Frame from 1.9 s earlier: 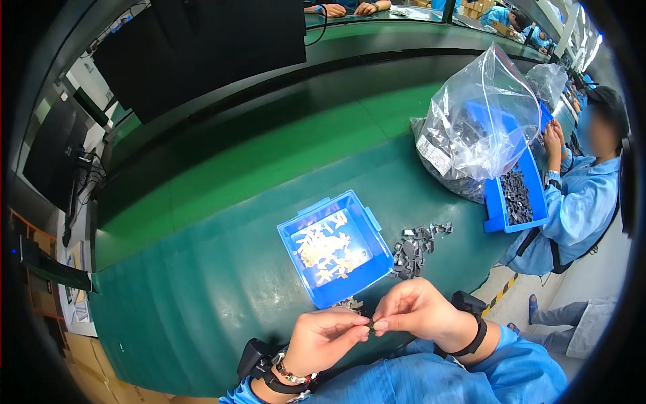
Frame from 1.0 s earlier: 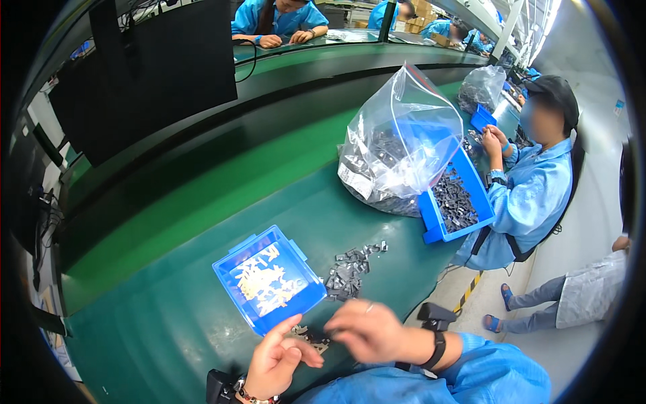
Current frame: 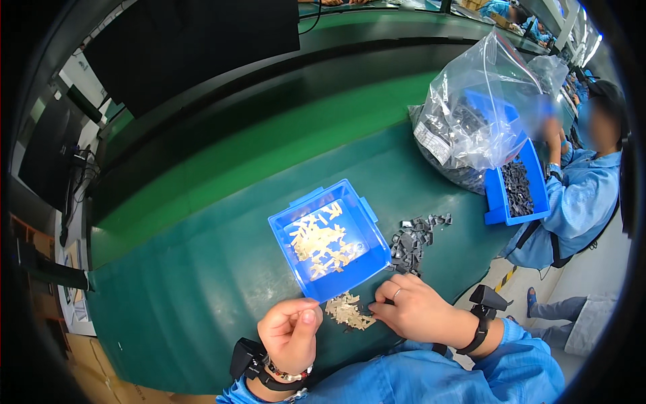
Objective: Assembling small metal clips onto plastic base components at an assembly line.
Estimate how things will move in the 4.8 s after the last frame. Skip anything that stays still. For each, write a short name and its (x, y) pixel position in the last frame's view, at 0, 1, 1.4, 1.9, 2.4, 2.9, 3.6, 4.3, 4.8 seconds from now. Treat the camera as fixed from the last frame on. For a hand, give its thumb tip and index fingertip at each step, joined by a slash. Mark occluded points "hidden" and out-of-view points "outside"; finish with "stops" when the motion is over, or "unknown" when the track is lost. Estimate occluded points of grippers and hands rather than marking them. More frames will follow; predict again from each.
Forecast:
small metal clip: hidden (363, 316) (360, 312) (359, 315) (349, 310) (342, 308) (338, 305) (335, 297) (346, 305)
left hand: (308, 313)/(314, 304) (315, 311)/(321, 301) (343, 311)/(346, 300) (357, 322)/(355, 315) (347, 317)/(347, 310) (341, 312)/(340, 308) (339, 311)/(338, 307) (327, 301)/(326, 297) (339, 307)/(340, 302)
right hand: (382, 317)/(374, 311) (369, 319)/(366, 314) (372, 317)/(366, 314) (367, 316)/(362, 314) (356, 316)/(350, 308) (354, 314)/(345, 309) (352, 311)/(345, 306) (358, 274)/(349, 266) (355, 307)/(352, 302)

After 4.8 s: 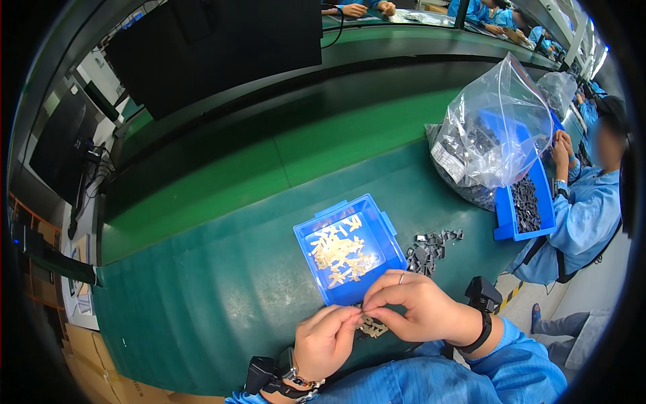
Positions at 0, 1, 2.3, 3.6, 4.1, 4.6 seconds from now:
small metal clip: (362, 312) (359, 307) (371, 325) (368, 318) (376, 313) (367, 316)
black plastic base: hidden hidden hidden (409, 300) (399, 307) (375, 317)
left hand: (356, 314)/(357, 310) (351, 313)/(349, 310) (364, 330)/(368, 330) (360, 324)/(363, 315) (373, 326)/(374, 307) (359, 319)/(359, 310)
right hand: (371, 314)/(369, 310) (369, 312)/(365, 310) (391, 333)/(381, 326) (418, 306)/(416, 282) (403, 313)/(410, 303) (379, 329)/(384, 315)

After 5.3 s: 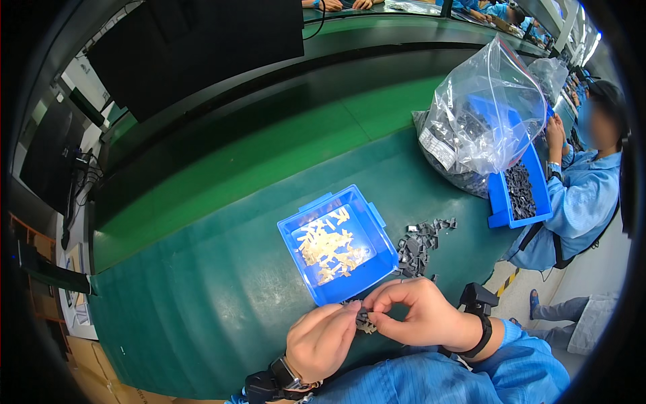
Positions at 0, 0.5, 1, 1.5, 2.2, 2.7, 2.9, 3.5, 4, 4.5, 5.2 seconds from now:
black plastic base: (364, 315) (366, 314) (365, 315) (365, 315) (369, 313) (366, 312) (367, 311) (367, 309) (367, 315) (358, 327) (530, 194)
left hand: (349, 316)/(351, 308) (350, 317)/(354, 307) (350, 316)/(355, 305) (350, 316)/(356, 304) (355, 317)/(349, 311) (354, 316)/(353, 308) (355, 317)/(353, 309) (354, 316)/(350, 312) (356, 321)/(349, 321) (346, 320)/(343, 323) (352, 323)/(343, 325)
right hand: (372, 323)/(376, 319) (373, 318)/(373, 313) (373, 319)/(373, 315) (373, 319)/(374, 314) (375, 323)/(373, 322) (373, 321)/(374, 321) (373, 320)/(374, 321) (369, 322)/(371, 318) (374, 314)/(379, 308) (368, 333)/(360, 323) (528, 199)/(533, 191)

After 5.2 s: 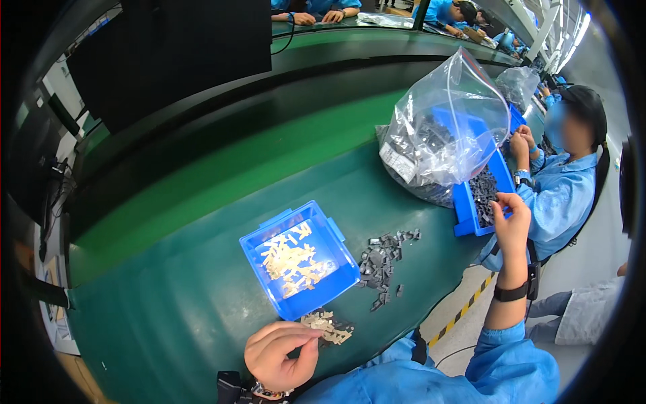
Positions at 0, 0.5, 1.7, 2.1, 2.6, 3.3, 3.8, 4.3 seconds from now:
small metal clip: hidden hidden hidden hidden (325, 326) (313, 323) (309, 321) hidden
left hand: (316, 335)/(307, 337) (298, 326)/(293, 329) (296, 325)/(290, 327) (297, 326)/(291, 329) (296, 326)/(292, 328) (310, 329)/(308, 322) (306, 321)/(306, 318) (304, 320)/(304, 318)
right hand: (495, 205)/(499, 197) (362, 331)/(350, 324) (325, 341)/(319, 321) (338, 336)/(330, 326) (337, 335)/(330, 330) (322, 325)/(316, 319) (322, 326)/(311, 316) (327, 316)/(317, 308)

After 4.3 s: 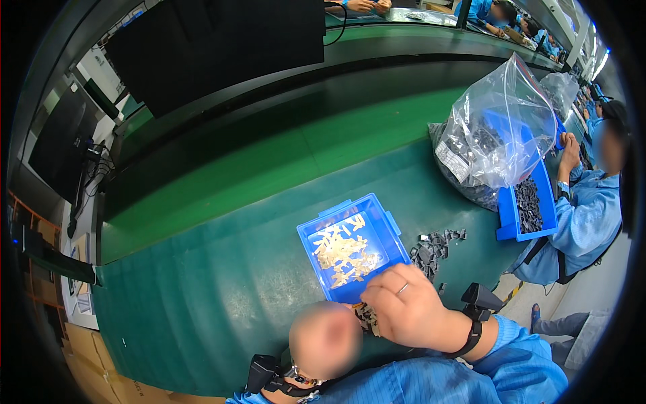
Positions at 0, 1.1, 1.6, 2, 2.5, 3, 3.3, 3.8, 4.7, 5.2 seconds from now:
small metal clip: hidden (360, 307) (359, 308) (359, 311) (364, 318) (368, 325) (365, 324) (365, 314) stops
black plastic base: hidden hidden hidden hidden hidden hidden hidden hidden (422, 248) (370, 320)
left hand: (350, 310)/(351, 309) (353, 312)/(349, 302) (354, 311)/(354, 305) (350, 312)/(351, 309) (336, 301)/(337, 296) (358, 325)/(362, 329) (357, 322)/(364, 321) (356, 321)/(363, 310) (346, 320)/(347, 309) (363, 321)/(364, 307)
right hand: (374, 308)/(366, 299) (370, 310)/(368, 306) (368, 311)/(366, 310) (370, 312)/(369, 311) (393, 300)/(391, 298) (390, 321)/(381, 320) (385, 327)/(373, 328) (371, 319)/(372, 317) (423, 260)/(423, 237) (374, 313)/(363, 275)

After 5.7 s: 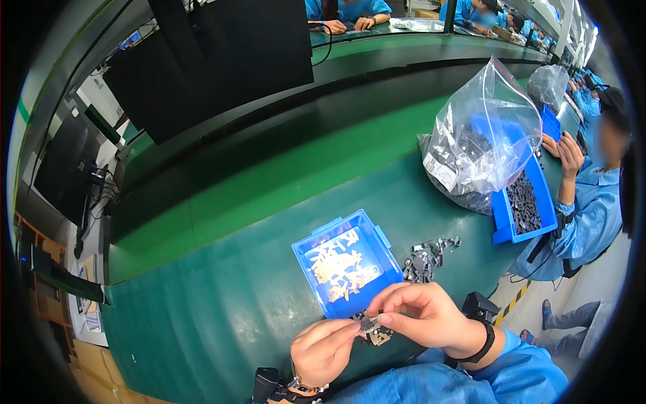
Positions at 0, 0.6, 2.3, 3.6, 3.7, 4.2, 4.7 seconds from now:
left hand: (356, 331)/(357, 324) (352, 328)/(358, 320) (363, 333)/(360, 324) (332, 332)/(318, 328) (326, 327)/(317, 322) (329, 325)/(320, 321) (336, 325)/(328, 323)
right hand: (380, 319)/(380, 318) (375, 326)/(377, 321) (374, 329)/(374, 321) (483, 253)/(482, 243) (430, 300)/(425, 295) (377, 331)/(373, 321) (389, 332)/(380, 324)

